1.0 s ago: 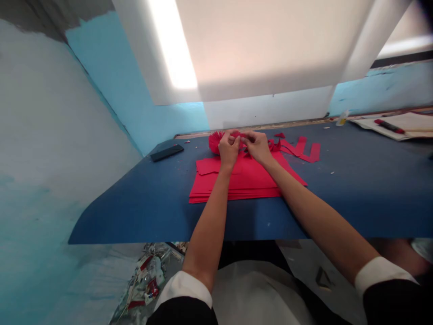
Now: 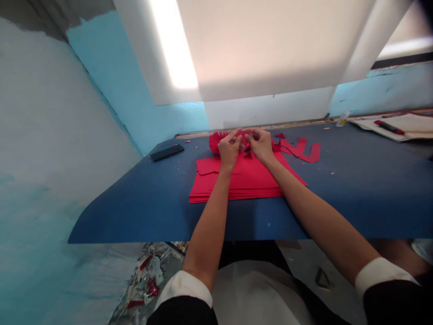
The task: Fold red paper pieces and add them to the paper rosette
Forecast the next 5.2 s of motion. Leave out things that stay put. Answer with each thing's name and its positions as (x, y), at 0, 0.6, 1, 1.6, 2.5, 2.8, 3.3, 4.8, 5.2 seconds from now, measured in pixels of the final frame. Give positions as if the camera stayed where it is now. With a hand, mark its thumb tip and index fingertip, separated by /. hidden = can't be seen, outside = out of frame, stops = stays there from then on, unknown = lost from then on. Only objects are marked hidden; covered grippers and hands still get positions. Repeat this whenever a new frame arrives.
left hand: (243, 135)/(243, 128) (240, 132)/(240, 132) (241, 134)/(236, 134) (242, 133)/(238, 134) (245, 138)/(242, 139) (246, 135)/(237, 135) (244, 133)/(241, 139) (244, 137)/(242, 139) (246, 132)/(241, 134)

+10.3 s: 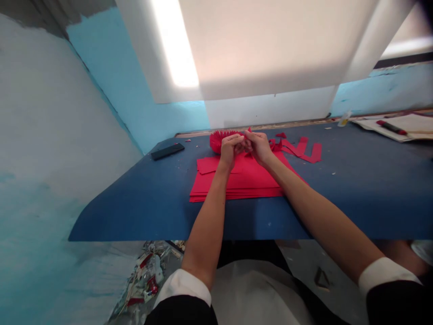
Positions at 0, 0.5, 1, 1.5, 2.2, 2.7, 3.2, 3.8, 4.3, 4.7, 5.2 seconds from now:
left hand: (246, 132)/(241, 145) (243, 130)/(238, 145) (241, 126)/(235, 144) (245, 129)/(241, 143) (245, 139)/(245, 136) (250, 137)/(238, 147) (243, 134)/(235, 134) (245, 139)/(244, 139) stops
right hand: (243, 128)/(250, 145) (244, 132)/(249, 145) (244, 128)/(247, 144) (243, 130)/(245, 130) (247, 129)/(249, 130) (244, 127)/(250, 128) (239, 135)/(244, 134) stops

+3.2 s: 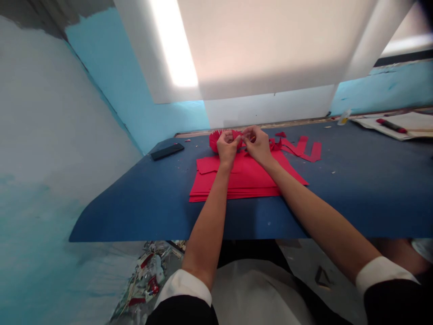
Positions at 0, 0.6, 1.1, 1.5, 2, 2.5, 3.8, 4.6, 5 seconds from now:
left hand: (243, 134)/(235, 134) (245, 139)/(243, 139) (241, 135)/(241, 137) (243, 133)/(240, 138) (244, 137)/(240, 139) (240, 135)/(236, 137) (243, 138)/(241, 143) (237, 143)/(238, 144) (239, 138)/(237, 140)
right hand: (238, 135)/(243, 134) (242, 135)/(244, 134) (243, 137)/(243, 136) (243, 137)/(243, 137) (241, 136)/(244, 137) (240, 137)/(243, 137) (242, 137)/(244, 139) (242, 142)/(243, 143) (243, 138)/(241, 137)

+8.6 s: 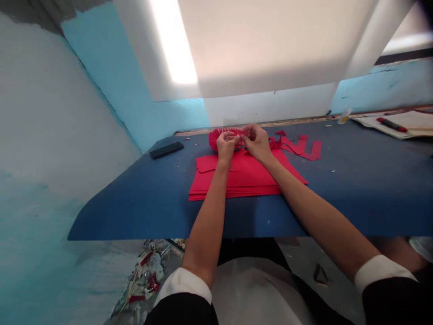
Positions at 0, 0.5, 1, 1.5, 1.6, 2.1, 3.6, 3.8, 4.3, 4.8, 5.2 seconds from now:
right hand: (238, 135)/(241, 133) (237, 137)/(239, 133) (244, 127)/(245, 136) (239, 130)/(244, 131) (240, 130)/(244, 131) (237, 135)/(240, 135) (235, 135)/(239, 135) (239, 136)/(239, 136) (243, 136)/(241, 138) (243, 136)/(243, 136) (238, 133)/(243, 128)

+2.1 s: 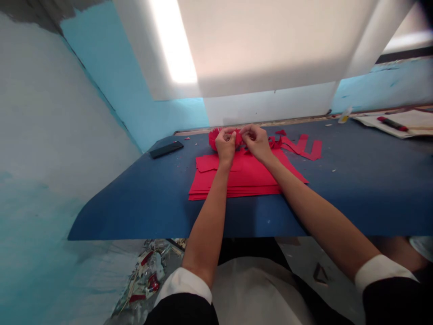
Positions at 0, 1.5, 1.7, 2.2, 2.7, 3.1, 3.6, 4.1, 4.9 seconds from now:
left hand: (238, 128)/(234, 131) (238, 130)/(239, 131) (238, 132)/(238, 129) (238, 135)/(239, 128) (243, 136)/(241, 130) (245, 135)/(240, 130) (242, 135)/(237, 131) (244, 135)/(238, 136) (244, 138)/(239, 139)
right hand: (237, 134)/(241, 135) (236, 135)/(239, 135) (239, 136)/(239, 135) (243, 136)/(241, 137) (243, 136)/(243, 135) (238, 133)/(243, 127) (236, 132)/(243, 135) (238, 133)/(247, 136) (242, 136)/(249, 141)

